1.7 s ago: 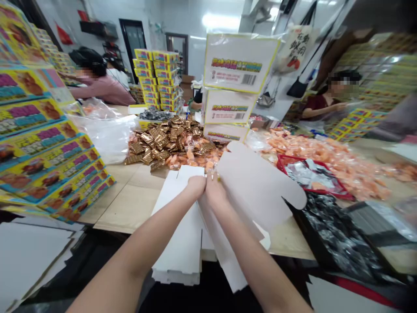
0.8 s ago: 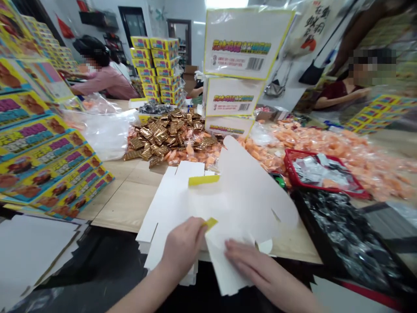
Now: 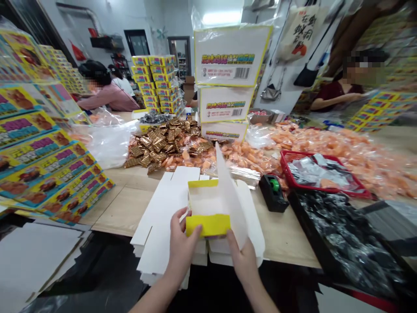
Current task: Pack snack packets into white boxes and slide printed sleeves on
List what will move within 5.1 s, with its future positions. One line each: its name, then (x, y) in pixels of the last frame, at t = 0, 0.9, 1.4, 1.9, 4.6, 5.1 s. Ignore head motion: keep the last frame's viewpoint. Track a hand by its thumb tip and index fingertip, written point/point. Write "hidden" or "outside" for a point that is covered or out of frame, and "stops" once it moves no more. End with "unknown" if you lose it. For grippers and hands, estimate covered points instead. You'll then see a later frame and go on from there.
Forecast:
white and yellow printed cardboard box: (214, 207) (212, 209) (202, 205) (194, 201) (205, 202) (203, 198)
left hand: (196, 224)/(193, 211) (194, 240)/(193, 242) unknown
right hand: (232, 226)/(230, 220) (208, 238)/(204, 240) (251, 178)/(247, 173) (259, 168)/(255, 172) unknown

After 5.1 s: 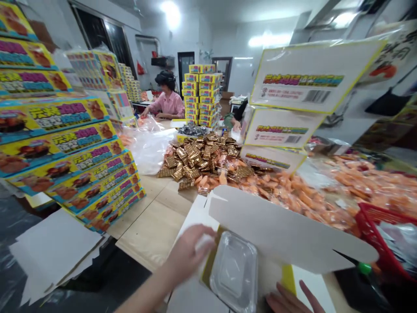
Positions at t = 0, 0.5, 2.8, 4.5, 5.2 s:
gold foil packet: hidden (176, 184) (233, 269) (230, 272) (230, 272)
wrapped orange snack: hidden hidden (238, 269) hidden (249, 278)
wrapped orange snack: hidden hidden hidden (347, 203) outside
left hand: (210, 238)/(212, 231) (175, 192)/(173, 187) outside/(248, 271) unknown

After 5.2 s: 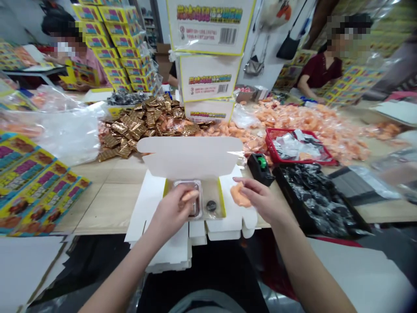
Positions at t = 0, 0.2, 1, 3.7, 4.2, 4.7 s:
wrapped orange snack: (240, 195) (219, 187) (221, 207) hidden hidden (212, 203)
left hand: (190, 198)/(193, 192) (187, 201)/(189, 195) (209, 215)/(220, 197) unknown
right hand: (240, 188)/(234, 180) (221, 184)/(223, 178) (226, 186)/(223, 183) (299, 140)/(305, 144) (301, 152)/(306, 153) (321, 136)/(316, 140)

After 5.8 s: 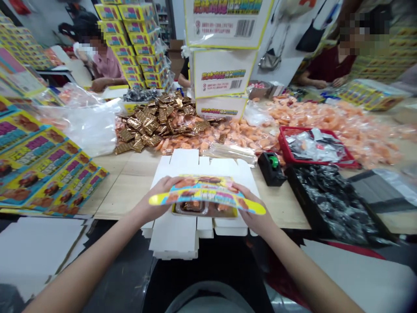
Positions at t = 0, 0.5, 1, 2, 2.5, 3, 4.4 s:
white and yellow printed cardboard box: (205, 195) (206, 188) (204, 187) (206, 185) (213, 190) (212, 188) (201, 190)
left hand: (178, 196)/(183, 181) (181, 202)/(187, 184) (186, 187)/(185, 176) (174, 172)/(178, 159) (213, 208)/(209, 185) (209, 190)/(231, 177) (217, 202)/(226, 194)
right hand: (235, 201)/(231, 186) (233, 204)/(230, 184) (234, 157)/(234, 165) (231, 188)/(232, 170) (234, 174)/(232, 169) unknown

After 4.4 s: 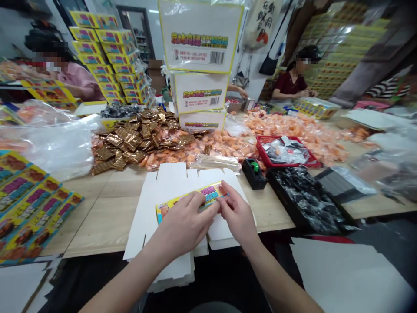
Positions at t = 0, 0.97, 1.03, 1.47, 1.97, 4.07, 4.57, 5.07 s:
white and yellow printed cardboard box: (192, 205) (193, 206) (196, 205) (200, 202) (202, 205) (174, 199) hidden hidden
left hand: (209, 215)/(217, 206) (205, 207)/(212, 189) (199, 214)/(211, 190) (187, 210)/(198, 191) (188, 210)/(199, 191) (152, 218)/(146, 194) unknown
right hand: (218, 198)/(220, 183) (269, 182)/(272, 179) (269, 175)/(270, 176) (265, 174)/(262, 178) (260, 177)/(258, 181) (208, 211)/(202, 197) unknown

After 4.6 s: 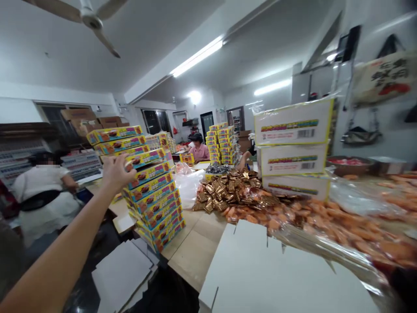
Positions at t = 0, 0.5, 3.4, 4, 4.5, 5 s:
left hand: (136, 162)/(129, 154) (267, 249)/(269, 228) outside outside outside outside

